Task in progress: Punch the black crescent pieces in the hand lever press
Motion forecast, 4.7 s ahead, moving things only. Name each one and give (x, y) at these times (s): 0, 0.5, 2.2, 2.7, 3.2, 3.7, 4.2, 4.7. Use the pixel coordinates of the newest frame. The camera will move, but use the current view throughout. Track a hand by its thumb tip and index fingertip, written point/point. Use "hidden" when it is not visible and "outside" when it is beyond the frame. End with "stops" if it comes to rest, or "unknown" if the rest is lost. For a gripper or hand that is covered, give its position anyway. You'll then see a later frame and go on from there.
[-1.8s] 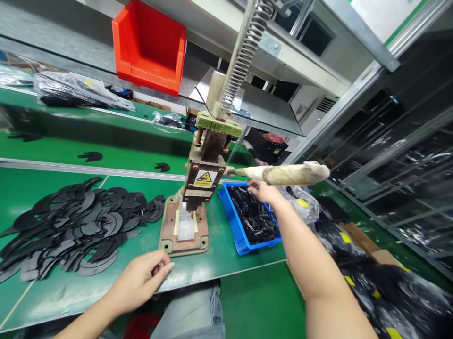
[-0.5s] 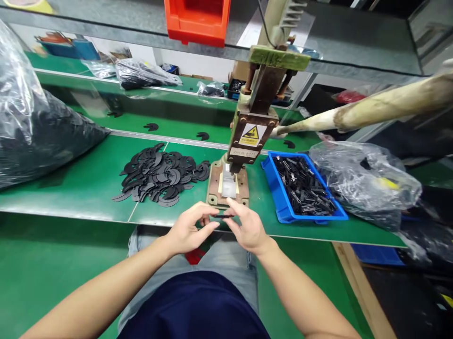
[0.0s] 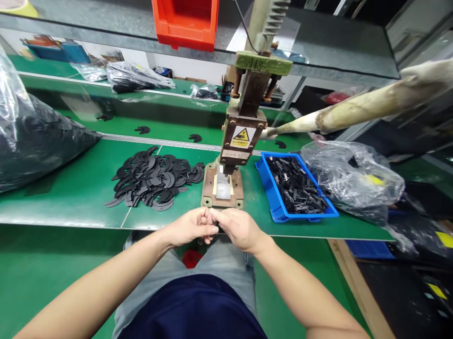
tape-wrapped press lever: (354, 110) (349, 113) hidden (278, 174) (279, 175) (277, 173) stops
small black plastic clip: (216, 223) (222, 180) (224, 180) (224, 180) (224, 180) hidden hidden hidden
black crescent piece: hidden hidden (120, 218) (203, 187) (217, 180) stops
left hand: (218, 229)/(212, 224) (218, 180)/(217, 181) (112, 226)/(120, 216) (207, 183)/(197, 189) (225, 177)/(218, 177) (225, 176)/(223, 175) (170, 217)/(170, 205) (174, 232)/(184, 221)
right hand: (221, 226)/(212, 210) (407, 112)/(366, 81) unknown

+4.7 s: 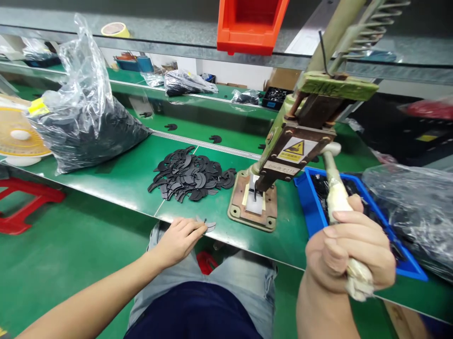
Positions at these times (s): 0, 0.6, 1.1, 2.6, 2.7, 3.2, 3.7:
tape-wrapped press lever: (338, 201) (342, 202) (342, 199) outside outside stops
black crescent piece: (255, 193) (255, 193) (255, 193) (252, 191) (248, 193) (242, 219) (242, 224)
black crescent piece: (208, 226) (209, 223) (246, 185) (244, 189) (240, 191) (232, 213) (234, 215)
left hand: (197, 236)/(209, 227) (199, 227)/(211, 223) (248, 189)/(242, 189) (253, 187)/(239, 191) (248, 189)/(234, 193) (242, 212)/(226, 215) (240, 212)/(230, 207)
right hand: (331, 241)/(329, 249) (334, 242)/(330, 248) (331, 241)/(332, 248) (442, 173)/outside (360, 183)/(403, 161) (238, 216)/(238, 215) (246, 225)/(243, 223)

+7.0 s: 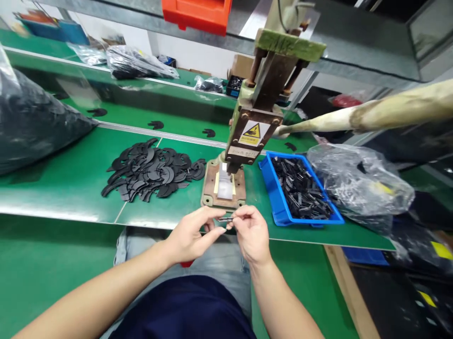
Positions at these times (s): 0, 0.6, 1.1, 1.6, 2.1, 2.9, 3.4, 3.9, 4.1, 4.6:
tape-wrapped press lever: (368, 116) (368, 116) (405, 132) (291, 169) stops
small black plastic clip: (225, 218) (225, 209) (228, 179) (226, 178) (226, 178) (226, 178) (226, 178) (226, 178) (226, 178) hidden
black crescent piece: hidden hidden hidden hidden hidden (202, 168) (213, 172) (222, 173) (222, 173) (226, 180)
left hand: (221, 230)/(226, 216) (215, 211)/(217, 208) (218, 180)/(226, 180) (208, 163)/(211, 162) (203, 179)/(204, 164) (198, 177)/(195, 179) (216, 176)/(206, 170) (230, 175)/(220, 171) (231, 176)/(220, 172) (218, 159)/(215, 162)
right hand: (234, 218)/(238, 215) (241, 210)/(243, 204) (393, 125)/(384, 127) (285, 211)/(285, 218) stops

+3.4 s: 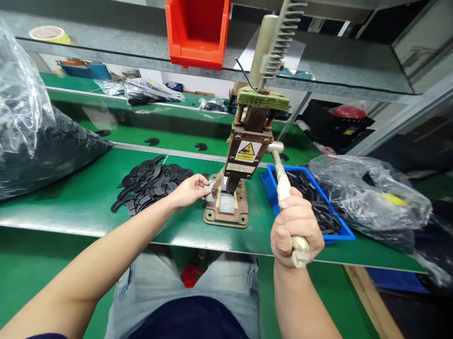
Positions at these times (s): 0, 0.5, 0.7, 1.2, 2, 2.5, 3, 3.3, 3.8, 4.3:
tape-wrapped press lever: (284, 188) (284, 190) (284, 188) (284, 187) (283, 188) (283, 189) (283, 188) (286, 184) (357, 135) (357, 135)
small black plastic clip: (227, 193) (227, 193) (227, 193) hidden hidden hidden hidden hidden (216, 201) (225, 220)
black crescent piece: (213, 187) (222, 187) (222, 188) (226, 194) (226, 194) (226, 194) (226, 194) (226, 194) (214, 201) (219, 220)
black crescent piece: hidden hidden hidden hidden (206, 176) (218, 187) (218, 188) (218, 189) (204, 196) (208, 219)
left hand: (216, 191)/(207, 185) (230, 190)/(220, 186) (231, 190)/(221, 186) (218, 174)/(216, 177) (209, 179)/(203, 182) (222, 188)/(216, 190) (226, 189)/(211, 190) (226, 189)/(214, 192) (209, 198)/(198, 205) (217, 215)/(202, 221)
right hand: (278, 226)/(280, 233) (279, 227)/(281, 234) (278, 226)/(282, 234) (277, 226)/(280, 233) (277, 225)/(281, 231) (279, 224)/(281, 231) (281, 223)/(284, 231) (291, 215)/(295, 219) (241, 204)/(246, 192) (213, 220)/(214, 221)

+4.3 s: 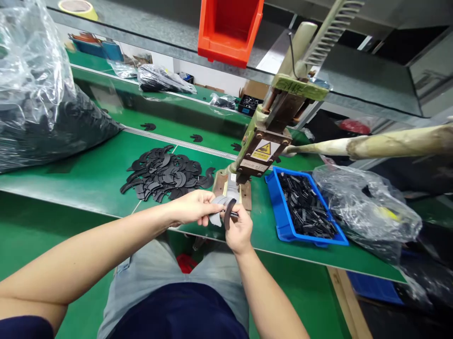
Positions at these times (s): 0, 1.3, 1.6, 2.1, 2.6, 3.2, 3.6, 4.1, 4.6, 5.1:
black crescent piece: (229, 213) (230, 219) (239, 226) hidden hidden hidden hidden hidden hidden hidden
black crescent piece: (218, 210) (224, 215) (233, 221) hidden hidden hidden hidden hidden hidden hidden
small black plastic clip: hidden hidden hidden hidden hidden hidden hidden (299, 198) (284, 211) (235, 231)
left hand: (229, 207)/(213, 211) (231, 214)/(222, 211) (235, 217)/(226, 222) (222, 221)/(216, 226) (221, 222)/(214, 227) (221, 224)/(214, 228) (222, 224)/(215, 228) (221, 224)/(215, 228) (219, 219)/(216, 220) (216, 238)/(223, 233)
right hand: (222, 212)/(222, 213) (234, 224)/(231, 219) (248, 224)/(244, 221) (314, 149)/(316, 151) (305, 170)/(308, 167) (290, 204)/(296, 200) (290, 204)/(296, 200) (291, 200)/(297, 197) (273, 213)/(274, 207) (228, 238)/(226, 233)

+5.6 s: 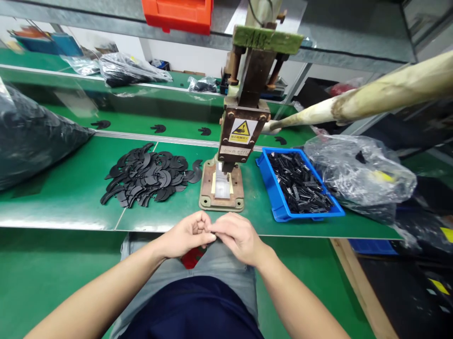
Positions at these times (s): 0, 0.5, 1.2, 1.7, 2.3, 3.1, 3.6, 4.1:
tape-wrapped press lever: (354, 103) (396, 89) (283, 170) stops
small black plastic clip: (210, 232) (221, 179) stops
black crescent piece: hidden hidden hidden (197, 161) (197, 166) (197, 157) (215, 172) (217, 175)
left hand: (215, 233)/(211, 227) (217, 178)/(218, 178) (199, 163)/(203, 162) (202, 170)/(195, 165) (199, 182)/(195, 175) (198, 160)/(194, 156) (215, 174)/(209, 176) (225, 173)/(216, 174)

